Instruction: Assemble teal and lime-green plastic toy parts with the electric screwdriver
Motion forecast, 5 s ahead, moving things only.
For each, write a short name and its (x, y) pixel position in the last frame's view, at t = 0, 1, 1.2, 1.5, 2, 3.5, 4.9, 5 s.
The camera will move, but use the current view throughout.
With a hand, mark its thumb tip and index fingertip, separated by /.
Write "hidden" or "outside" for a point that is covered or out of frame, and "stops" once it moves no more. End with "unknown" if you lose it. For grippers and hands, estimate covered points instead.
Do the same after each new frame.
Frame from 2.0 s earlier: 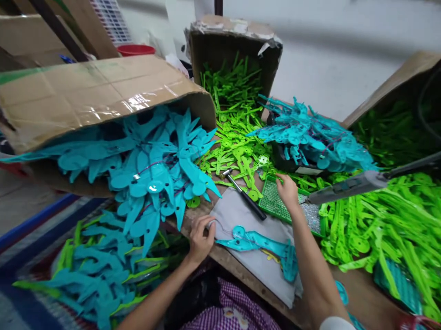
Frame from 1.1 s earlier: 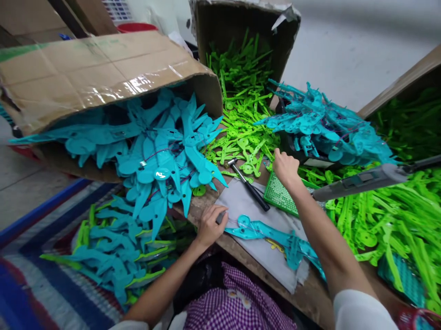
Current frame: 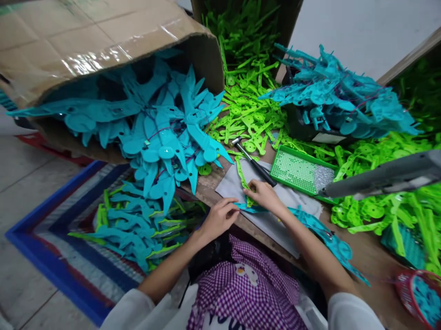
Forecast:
lime-green plastic arm with round end: (243, 182) (241, 191) (243, 191) (241, 190) (237, 186) (241, 190) (236, 182) (236, 182)
left hand: (236, 212)/(239, 213) (236, 220)/(240, 220) (241, 213)/(245, 209) (241, 213)/(245, 212) (236, 201)/(236, 197) (241, 196)/(245, 193) (235, 179)/(239, 176) (236, 179)/(240, 176)
right hand: (245, 190)/(248, 190) (255, 214)/(252, 200) (258, 214)/(253, 215) (260, 207)/(254, 196) (240, 202)/(241, 205) (235, 174)/(238, 176) (235, 189)/(234, 188) (235, 189)/(234, 188)

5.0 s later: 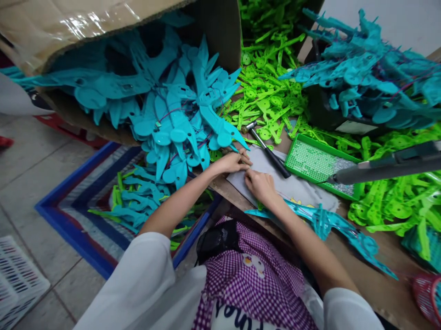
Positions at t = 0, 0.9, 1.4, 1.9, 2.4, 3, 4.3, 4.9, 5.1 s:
lime-green plastic arm with round end: (248, 171) (256, 186) (256, 186) (255, 186) (255, 187) (259, 190) (256, 190) (254, 186) (254, 185)
left hand: (248, 168)/(252, 165) (248, 169)/(252, 165) (248, 169)/(252, 165) (248, 169)/(252, 166) (248, 169)/(252, 166) (254, 183)/(259, 176) (254, 177)/(255, 173) (250, 173)/(255, 171) (249, 178)/(256, 171)
right hand: (247, 177)/(245, 177) (263, 182)/(260, 183) (259, 184)/(259, 187) (257, 185)/(258, 189) (255, 186)/(258, 189) (255, 186)/(259, 188) (261, 192)/(254, 186) (261, 191)/(255, 188) (261, 190)/(254, 184)

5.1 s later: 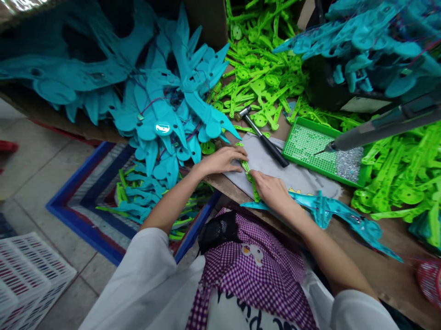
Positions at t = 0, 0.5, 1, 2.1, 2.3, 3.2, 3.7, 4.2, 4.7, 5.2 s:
lime-green plastic arm with round end: (249, 177) (250, 177) (251, 178) (252, 183) (252, 184) (255, 186) (254, 183) (253, 179) stops
left hand: (244, 170)/(251, 162) (244, 164)/(249, 162) (240, 162)/(257, 154) (252, 178)/(252, 176) (252, 178)/(253, 176) (254, 181)/(252, 177) (250, 181)/(258, 187) stops
right hand: (256, 182)/(250, 176) (256, 181)/(247, 171) (257, 179)/(247, 170) (259, 192)/(255, 187) (260, 193)/(254, 190) (268, 195)/(260, 189) (267, 197)/(262, 187) (292, 201)/(289, 194) (372, 217)/(367, 216) (368, 227)/(365, 228)

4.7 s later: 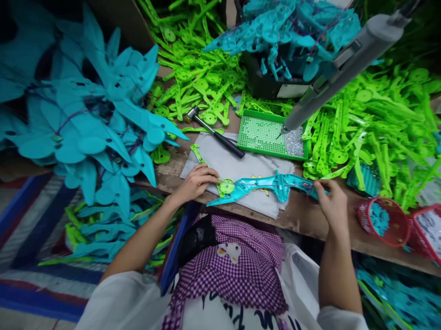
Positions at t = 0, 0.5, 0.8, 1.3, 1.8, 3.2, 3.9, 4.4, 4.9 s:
left hand: (211, 180)/(219, 183) (211, 180)/(220, 183) (211, 180)/(219, 184) (211, 181)/(220, 184) (210, 181)/(219, 184) (220, 182)/(220, 184) (213, 185)/(231, 187) (213, 184)/(234, 187) (215, 185)/(239, 184)
right hand: (315, 183)/(314, 184) (314, 193)/(314, 194) (307, 169)/(308, 166) (233, 188)/(233, 187) (231, 186)/(232, 187) (227, 189)/(228, 189) (238, 190)/(236, 188) (240, 183)/(242, 183) (246, 183)/(247, 186)

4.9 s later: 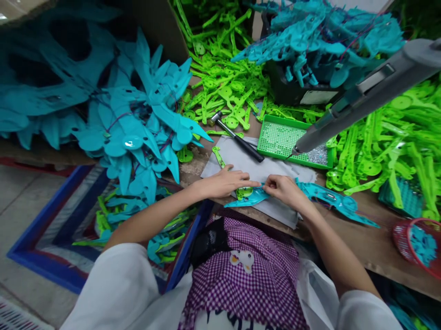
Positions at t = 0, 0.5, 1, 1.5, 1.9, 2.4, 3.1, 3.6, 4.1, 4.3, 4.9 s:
lime-green plastic arm with round end: (233, 181) (233, 181) (232, 180) (233, 180) (234, 179) (232, 179) (227, 172) (229, 173) stops
left hand: (233, 186)/(257, 187) (236, 187)/(259, 191) (236, 190)/(259, 191) (236, 187)/(260, 190) (235, 185)/(258, 181) (228, 179)/(227, 167) (223, 171)/(226, 164) (225, 170)/(226, 167) (226, 168)/(231, 158) (226, 170)/(230, 159) (224, 161)/(227, 158)
right hand: (265, 188)/(265, 190) (266, 189)/(267, 191) (272, 187)/(272, 189) (281, 187)/(281, 190) (281, 188)/(281, 191) (275, 196)/(273, 185) (231, 178)/(227, 176) (234, 188)/(231, 181) (237, 186)/(233, 181) (238, 187)/(233, 181) (236, 186)/(234, 185)

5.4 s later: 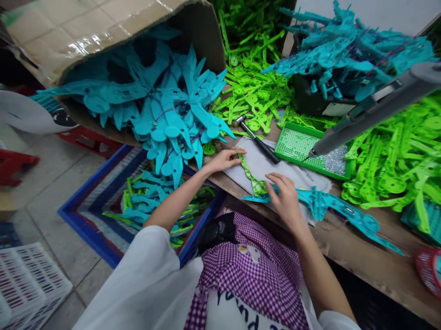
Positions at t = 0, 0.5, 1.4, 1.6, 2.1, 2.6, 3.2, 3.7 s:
right hand: (267, 186)/(264, 177) (258, 187)/(254, 179) (252, 173)/(241, 169) (254, 171)/(242, 170) (250, 171)/(245, 170) (245, 164)/(247, 164) (249, 160)/(248, 159) (267, 128)/(264, 127)

